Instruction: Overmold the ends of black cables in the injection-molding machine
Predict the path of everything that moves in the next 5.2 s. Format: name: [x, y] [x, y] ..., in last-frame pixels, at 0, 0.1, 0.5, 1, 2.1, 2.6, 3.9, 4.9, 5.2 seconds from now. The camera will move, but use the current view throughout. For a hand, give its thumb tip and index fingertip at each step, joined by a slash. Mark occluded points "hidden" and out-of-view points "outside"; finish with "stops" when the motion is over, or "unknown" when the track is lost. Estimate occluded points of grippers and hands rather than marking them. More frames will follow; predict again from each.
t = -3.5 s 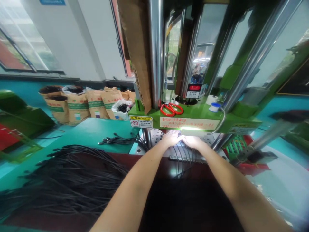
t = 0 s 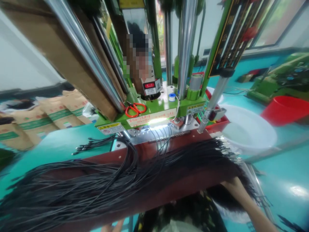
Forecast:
bunch of black cables: hidden hidden hidden hidden hidden [188, 146] [206, 154] [222, 147] [222, 147]
right hand: [217, 176]/[218, 172] [217, 176]/[219, 173] [217, 176]/[219, 172] [219, 177]/[217, 170] [241, 186]/[238, 166] [236, 182]/[226, 172] [227, 136]/[215, 132] [234, 140]/[232, 140] [233, 139]/[232, 139]

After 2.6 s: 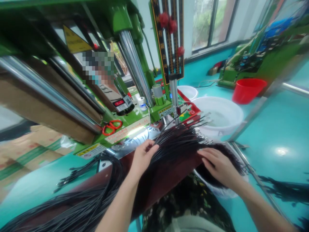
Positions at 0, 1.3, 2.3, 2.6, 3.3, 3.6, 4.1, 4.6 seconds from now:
bunch of black cables: [162, 142] [175, 144] [185, 134] [185, 134] [183, 142] [180, 133] [185, 132] [183, 183]
left hand: [157, 145]/[154, 149] [171, 154]/[167, 160] [182, 131]/[180, 134] [182, 131]/[180, 135] [186, 138]/[182, 138] [178, 134]/[176, 134] [182, 138]/[182, 144] [187, 184]/[191, 185]
right hand: [205, 159]/[198, 153] [182, 124]/[175, 124] [191, 126]/[191, 126] [190, 125]/[191, 125] [200, 134]/[198, 132] [190, 133]/[190, 127] [196, 132]/[188, 125] [173, 180]/[165, 184]

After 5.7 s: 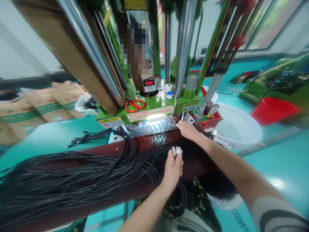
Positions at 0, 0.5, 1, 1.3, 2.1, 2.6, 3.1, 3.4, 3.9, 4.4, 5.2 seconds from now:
slotted metal fixture bar: [177, 122] [183, 140] [188, 141] [185, 140] [185, 143] [187, 143] [184, 148] [182, 150] [183, 152] [182, 154] [182, 156]
bunch of black cables: [179, 174] [178, 175] [182, 180] [184, 183] [183, 183] [180, 182] [180, 185] [180, 185] [181, 186] [181, 187] [180, 189]
right hand: [182, 128]/[176, 127] [192, 151]/[195, 153] [197, 151]/[192, 153] [195, 153]/[189, 151] [196, 154]/[190, 148] [197, 153]/[192, 147] [195, 158]/[189, 151] [194, 160]/[188, 153] [194, 159]/[188, 154] [194, 161]/[187, 154] [196, 162]/[188, 156]

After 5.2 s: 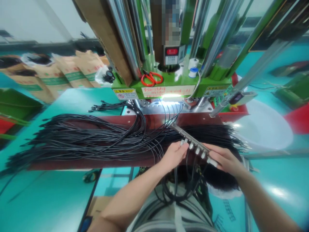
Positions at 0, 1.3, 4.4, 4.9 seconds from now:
slotted metal fixture bar: [193, 142] [193, 144] [183, 121] [183, 121]
bunch of black cables: [170, 116] [170, 116] [173, 111] [169, 108]
bunch of black cables: [185, 171] [184, 170] [188, 136] [188, 136]
left hand: [189, 142]/[184, 153] [181, 140]/[177, 148] [171, 101]/[174, 102] [171, 98]/[171, 97]
right hand: [208, 152]/[199, 145] [208, 154]/[198, 145] [189, 93]/[188, 93] unknown

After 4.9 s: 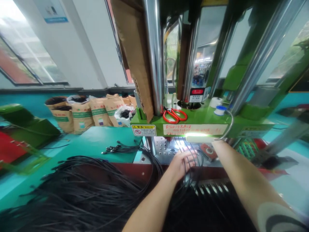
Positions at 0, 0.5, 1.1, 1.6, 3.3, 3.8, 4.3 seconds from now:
slotted metal fixture bar: hidden [192, 141] [193, 145] [201, 164] hidden hidden hidden
bunch of black cables: [189, 162] [212, 185] outside hidden [130, 150] stops
bunch of black cables: [215, 198] [215, 198] [215, 198] [215, 198] [205, 165] [197, 160] [195, 158]
left hand: [192, 153]/[191, 149] [211, 167]/[221, 170] [199, 230]/outside unknown

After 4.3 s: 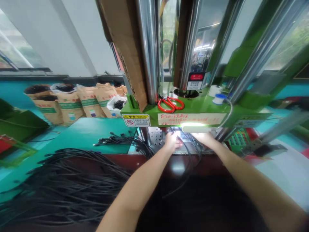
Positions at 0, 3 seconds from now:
right hand: [191, 130]/[191, 131] [184, 128]/[181, 128]

